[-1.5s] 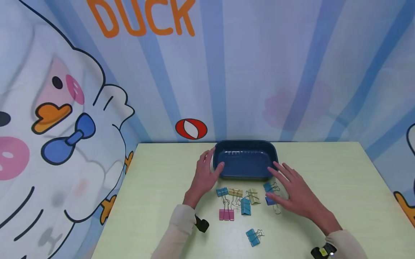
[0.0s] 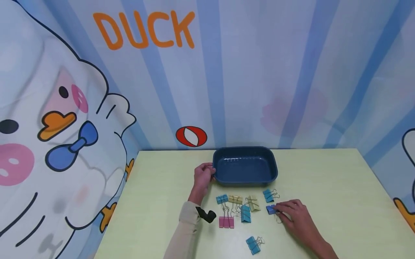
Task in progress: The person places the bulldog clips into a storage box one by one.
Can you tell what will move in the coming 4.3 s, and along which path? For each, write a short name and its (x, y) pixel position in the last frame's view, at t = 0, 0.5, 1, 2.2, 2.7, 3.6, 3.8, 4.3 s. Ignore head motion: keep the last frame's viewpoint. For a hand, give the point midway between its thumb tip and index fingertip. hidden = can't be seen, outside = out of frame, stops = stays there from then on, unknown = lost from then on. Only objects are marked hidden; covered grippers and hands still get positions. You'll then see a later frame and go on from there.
dark blue bulldog clip: (272, 209) (275, 211) (267, 175) (260, 175) stops
right hand: (269, 204) (273, 205) (267, 173) (252, 158) (258, 187) (263, 193) (263, 194) (261, 195)

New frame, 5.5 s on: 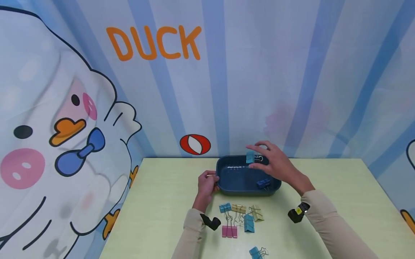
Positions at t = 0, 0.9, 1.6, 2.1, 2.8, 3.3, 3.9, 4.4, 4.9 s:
teal bulldog clip: (250, 157) (252, 172) stops
yellow bulldog clip: (257, 214) (257, 214) (257, 214) (256, 214) (257, 213) (261, 211) (253, 188) (248, 165) (247, 163)
right hand: (245, 156) (250, 196) (249, 209) (249, 205) (249, 207) (253, 204) (246, 185) (241, 164) (239, 160)

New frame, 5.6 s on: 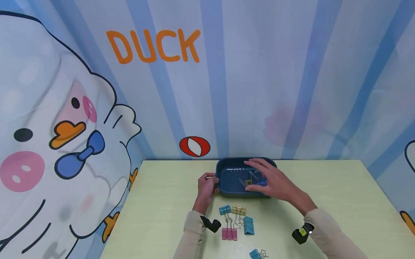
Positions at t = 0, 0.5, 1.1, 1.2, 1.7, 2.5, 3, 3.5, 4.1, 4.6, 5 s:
large teal bulldog clip: (248, 226) (248, 226) (248, 226) (248, 226) (249, 226) (248, 227) (250, 225) (249, 208) (240, 174) (239, 168) (233, 185)
right hand: (242, 172) (239, 203) (244, 218) (243, 218) (242, 219) (241, 220) (243, 219) (243, 203) (234, 173) (233, 166) (234, 164)

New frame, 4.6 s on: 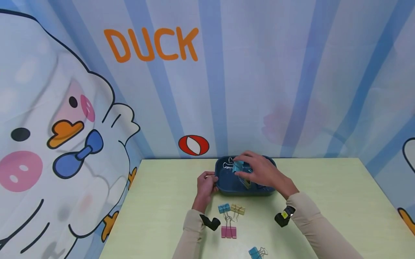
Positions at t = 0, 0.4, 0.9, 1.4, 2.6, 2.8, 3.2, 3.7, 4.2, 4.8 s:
large teal bulldog clip: (238, 167) (232, 184) stops
teal bulldog clip: (255, 253) (255, 253) (255, 253) (255, 253) (255, 253) (255, 253) (252, 252) (249, 221) (254, 186) (254, 174)
right hand: (232, 165) (233, 163) (239, 179) (243, 215) (247, 249) (247, 249) (245, 247) (242, 217) (248, 183) (248, 170)

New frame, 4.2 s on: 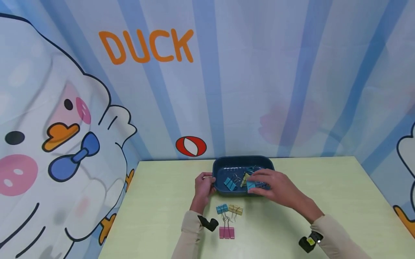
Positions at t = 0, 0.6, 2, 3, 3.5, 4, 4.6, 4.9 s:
teal bulldog clip: (251, 186) (251, 174) (249, 184) stops
yellow bulldog clip: (235, 209) (235, 209) (235, 209) (236, 206) (239, 188) (245, 166) (244, 164) (242, 185)
right hand: (246, 183) (245, 170) (235, 204) (237, 200) (240, 185) (245, 166) (244, 163) (241, 165)

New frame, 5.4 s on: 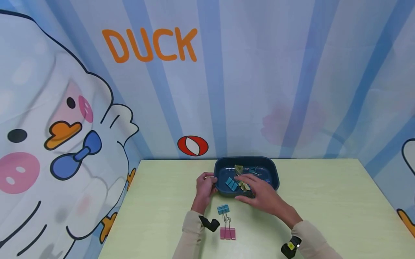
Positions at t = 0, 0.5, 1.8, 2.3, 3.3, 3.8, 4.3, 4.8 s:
small teal bulldog clip: (223, 209) (223, 209) (226, 209) (226, 197) (252, 168) (254, 165) hidden hidden
right hand: (233, 184) (227, 199) (225, 203) (226, 194) (251, 168) (252, 164) (249, 162) (242, 180)

